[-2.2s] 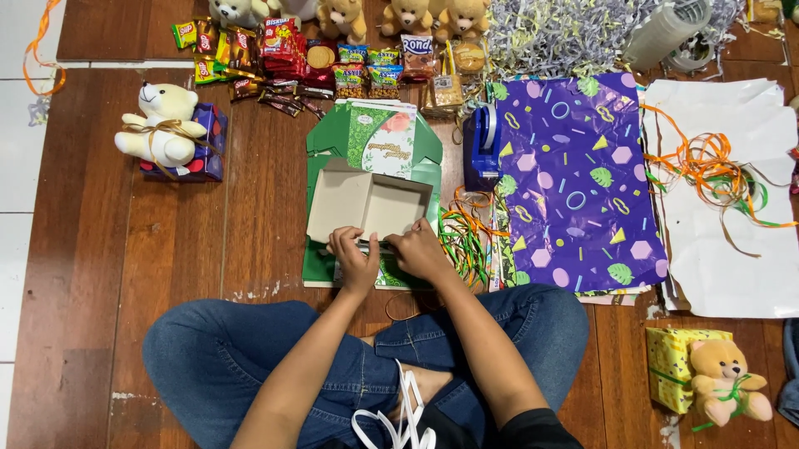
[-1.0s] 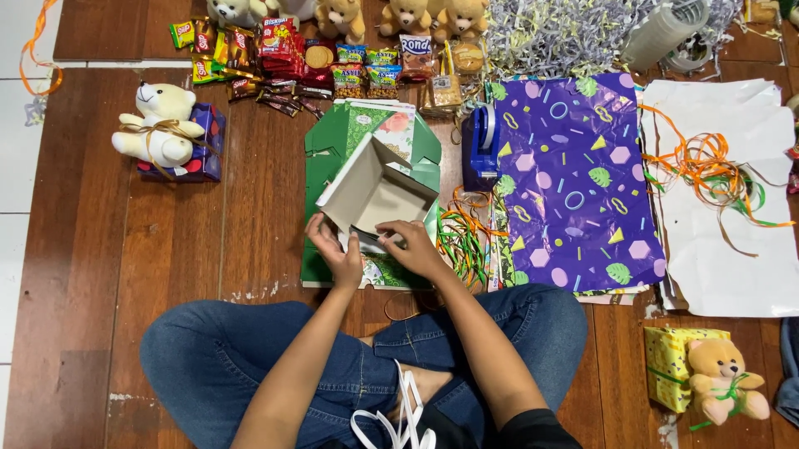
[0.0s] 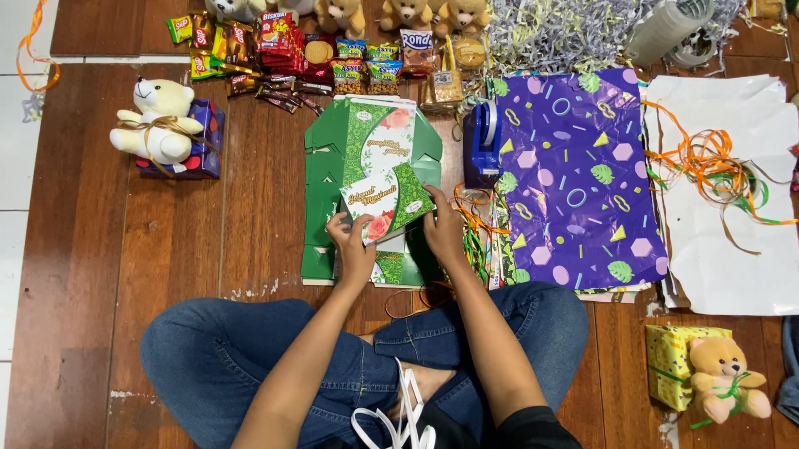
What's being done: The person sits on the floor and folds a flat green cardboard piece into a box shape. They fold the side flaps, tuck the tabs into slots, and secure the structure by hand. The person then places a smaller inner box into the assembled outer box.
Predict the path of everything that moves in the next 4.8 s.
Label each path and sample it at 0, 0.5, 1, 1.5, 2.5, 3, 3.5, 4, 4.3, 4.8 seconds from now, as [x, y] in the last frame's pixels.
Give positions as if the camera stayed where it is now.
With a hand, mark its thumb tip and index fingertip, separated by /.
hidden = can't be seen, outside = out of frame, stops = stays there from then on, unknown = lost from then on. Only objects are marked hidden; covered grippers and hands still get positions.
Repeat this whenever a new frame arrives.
left hand: [370, 242]/[372, 221] [360, 238]/[362, 210] [363, 232]/[341, 200] [349, 224]/[341, 195] [356, 252]/[357, 203] [376, 243]/[368, 211] [372, 234]/[366, 216] [378, 235]/[374, 219] [381, 241]/[375, 223] [378, 235]/[374, 225]
right hand: [432, 215]/[426, 186] [431, 210]/[420, 186] [431, 204]/[425, 186] [431, 208]/[426, 178] [434, 242]/[413, 203] [421, 234]/[412, 217] [418, 233]/[412, 213] [417, 232]/[413, 209] [418, 237]/[413, 215] [414, 229]/[413, 211]

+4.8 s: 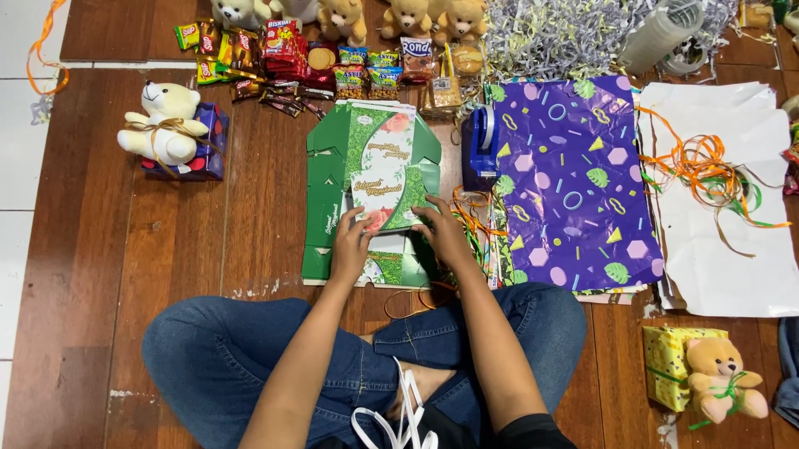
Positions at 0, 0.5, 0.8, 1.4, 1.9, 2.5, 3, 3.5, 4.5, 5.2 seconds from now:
left hand: [377, 232]/[373, 222] [373, 243]/[372, 231] [377, 253]/[374, 223] [379, 235]/[383, 214] [377, 236]/[384, 218] [379, 234]/[370, 208] [374, 236]/[372, 213] [377, 234]/[372, 212] [369, 233]/[373, 214] [368, 225]/[333, 195]
right hand: [413, 226]/[412, 208] [412, 241]/[411, 224] [405, 246]/[403, 224] [399, 234]/[390, 210] [402, 232]/[391, 212] [397, 232]/[409, 196] [400, 230]/[413, 196] [402, 231]/[396, 208] [409, 230]/[397, 209] [402, 234]/[395, 216]

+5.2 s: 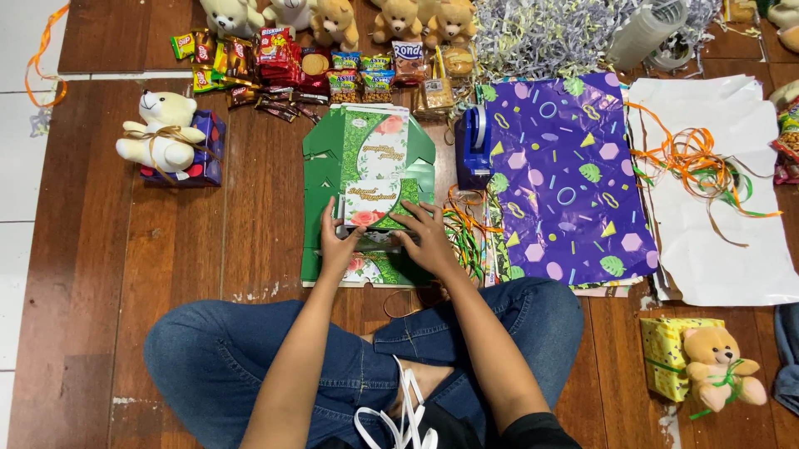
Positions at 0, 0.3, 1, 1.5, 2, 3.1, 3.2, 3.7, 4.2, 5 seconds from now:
small green floral cardboard box: [381, 210] [382, 213] [385, 219] [386, 223] [385, 229] [393, 240] [395, 242] [392, 242] [397, 244] [389, 250]
left hand: [365, 227]/[329, 198] [367, 227]/[340, 196] [374, 237]/[351, 198] [358, 237]/[344, 200] [345, 225]/[344, 204] [354, 225]/[356, 209] [355, 224]/[359, 212] [346, 221]/[345, 213] [355, 217]/[355, 211] [356, 223]/[343, 219]
right hand: [398, 234]/[390, 216] [398, 230]/[394, 212] [402, 222]/[423, 196] [408, 220]/[427, 200] [410, 221]/[427, 203] [441, 200]/[450, 200] [441, 200]/[451, 206] [404, 232]/[401, 240] [398, 225]/[394, 223] [395, 228]/[390, 222]

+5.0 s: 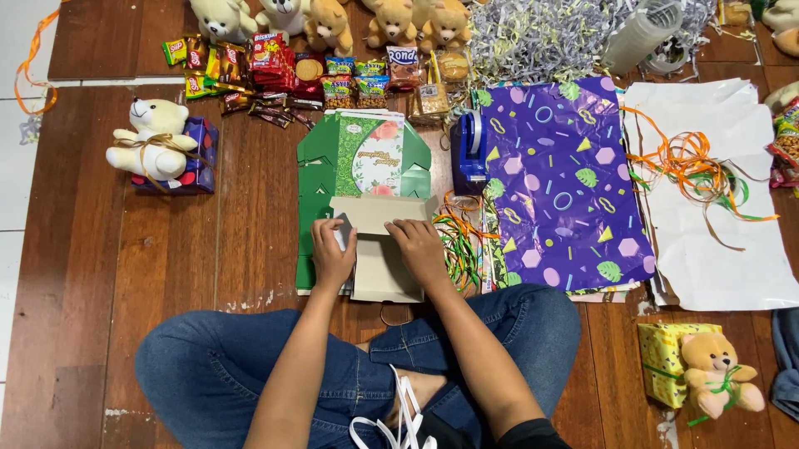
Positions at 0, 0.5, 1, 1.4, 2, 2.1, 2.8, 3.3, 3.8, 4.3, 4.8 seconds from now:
small green floral cardboard box: [387, 256] [384, 256] [389, 259] [385, 254] [387, 259] [389, 261] [387, 253] [380, 248] [382, 230] [380, 216] [379, 209]
left hand: [353, 229]/[340, 224] [356, 238]/[365, 239] [362, 240]/[369, 243] [355, 234]/[365, 238] [371, 240]/[375, 242] [371, 241]/[375, 244] [365, 236]/[370, 241] [356, 228]/[357, 230] [354, 229]/[346, 212] [349, 233]/[350, 205] [310, 233]/[301, 229]
right hand: [393, 233]/[387, 227] [393, 235]/[385, 231] [398, 236]/[392, 241] [405, 233]/[400, 235] [405, 240]/[398, 240] [405, 240]/[398, 242] [407, 231]/[395, 230] [418, 229]/[414, 206] [417, 220]/[417, 211] [410, 235]/[412, 205] [425, 222]/[436, 212]

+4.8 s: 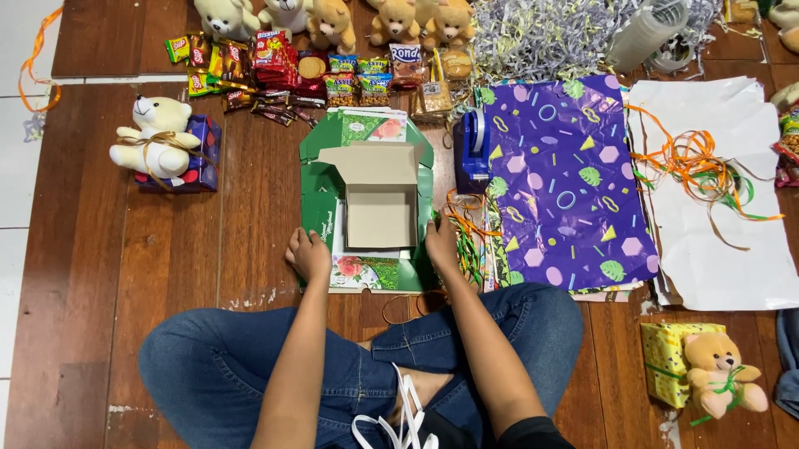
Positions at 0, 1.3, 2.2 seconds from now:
left hand: [313, 231]/[304, 227] [330, 235]/[309, 226] [363, 228]/[350, 215]
right hand: [428, 220]/[439, 210] [436, 237]/[431, 212] [420, 218]/[418, 201]

